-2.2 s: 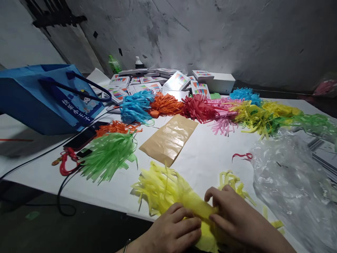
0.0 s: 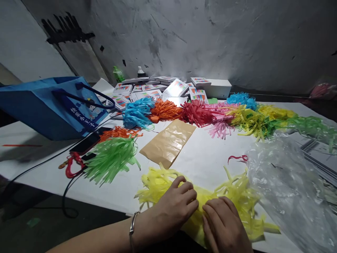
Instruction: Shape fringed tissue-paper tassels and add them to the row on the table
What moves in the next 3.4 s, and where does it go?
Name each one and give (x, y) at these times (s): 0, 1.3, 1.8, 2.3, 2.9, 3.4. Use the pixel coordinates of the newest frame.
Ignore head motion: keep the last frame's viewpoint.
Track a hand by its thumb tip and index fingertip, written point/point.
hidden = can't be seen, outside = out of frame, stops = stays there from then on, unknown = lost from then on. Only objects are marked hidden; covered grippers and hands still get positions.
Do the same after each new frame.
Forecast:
left hand: (197, 207)/(197, 209) (193, 205)/(189, 212) (192, 203)/(191, 206) (193, 203)/(191, 210) (192, 201)/(191, 205) (198, 202)/(196, 210)
right hand: (207, 214)/(201, 207) (211, 217)/(204, 216) (216, 205)/(209, 207) (206, 210)/(201, 215) (214, 205)/(209, 210) (208, 204)/(203, 214)

